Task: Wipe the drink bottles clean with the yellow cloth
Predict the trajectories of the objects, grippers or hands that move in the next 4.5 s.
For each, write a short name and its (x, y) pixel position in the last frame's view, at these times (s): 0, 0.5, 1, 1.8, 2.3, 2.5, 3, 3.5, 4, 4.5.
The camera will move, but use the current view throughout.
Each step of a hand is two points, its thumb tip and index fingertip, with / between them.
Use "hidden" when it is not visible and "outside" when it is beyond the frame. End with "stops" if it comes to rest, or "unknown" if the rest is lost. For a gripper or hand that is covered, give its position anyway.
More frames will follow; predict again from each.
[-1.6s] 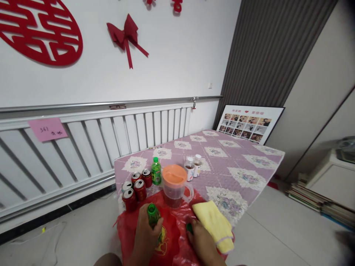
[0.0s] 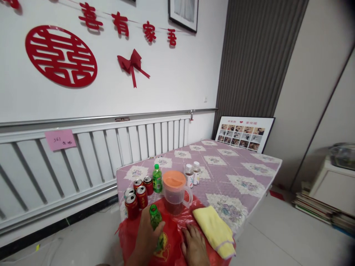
green plastic bottle: (156, 222) (156, 222) (164, 220) (163, 222) (166, 223) (166, 222) (164, 220) stops
clear pitcher with orange lid: (174, 191) (174, 191) (174, 191) (174, 191) (174, 191) (171, 186) (178, 184) (191, 213) (183, 211) (178, 209)
left hand: (159, 220)/(153, 206) (155, 232)/(151, 209) (160, 230)/(160, 205) (158, 237)/(160, 209) (159, 239)/(162, 210) (159, 238)/(162, 210) (159, 237)/(161, 209) stops
right hand: (185, 241)/(182, 229) (186, 240)/(183, 229) (190, 244)/(184, 232) (192, 210)/(195, 206) (180, 183)/(184, 195) (176, 179)/(183, 191) (184, 166)/(196, 179) (197, 182)/(211, 201) (182, 181)/(202, 196) (172, 178)/(193, 193)

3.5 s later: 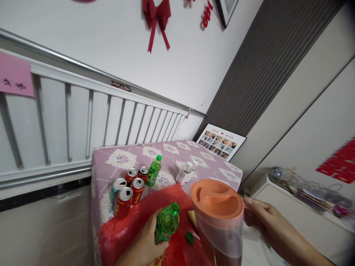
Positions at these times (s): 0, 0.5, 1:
right hand: (243, 194)/(252, 217) (236, 193)/(252, 214) (230, 189)/(245, 210)

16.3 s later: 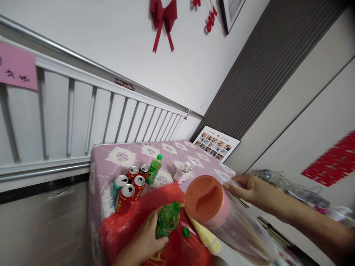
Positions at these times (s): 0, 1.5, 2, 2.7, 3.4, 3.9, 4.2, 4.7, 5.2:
clear pitcher with orange lid: (225, 218) (225, 217) (225, 217) (224, 216) (213, 215) (189, 191) (181, 183) (177, 184) (177, 183)

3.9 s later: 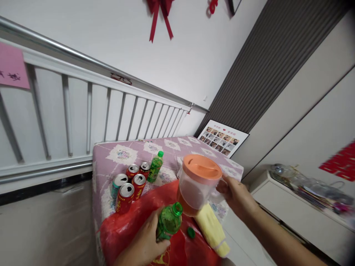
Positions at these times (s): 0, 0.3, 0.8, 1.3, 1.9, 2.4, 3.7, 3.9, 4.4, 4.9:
green plastic bottle: (169, 223) (170, 223) (169, 225) (163, 224) (158, 226) (161, 226) (172, 230) (168, 227) (166, 225) (162, 224)
green bottle cap: (191, 233) (191, 233) (191, 233) (191, 233) (188, 230) (189, 233) (177, 264) (162, 256) (168, 216) (174, 208)
clear pitcher with orange lid: (192, 190) (183, 181) (179, 181) stops
left hand: (164, 242)/(164, 208) (163, 244)/(164, 208) (162, 246)/(162, 209) (162, 241)/(158, 208) (163, 240)/(151, 212) (166, 238)/(156, 211) outside/(175, 256) outside/(156, 241) (172, 223)/(169, 209) (178, 217)/(177, 207)

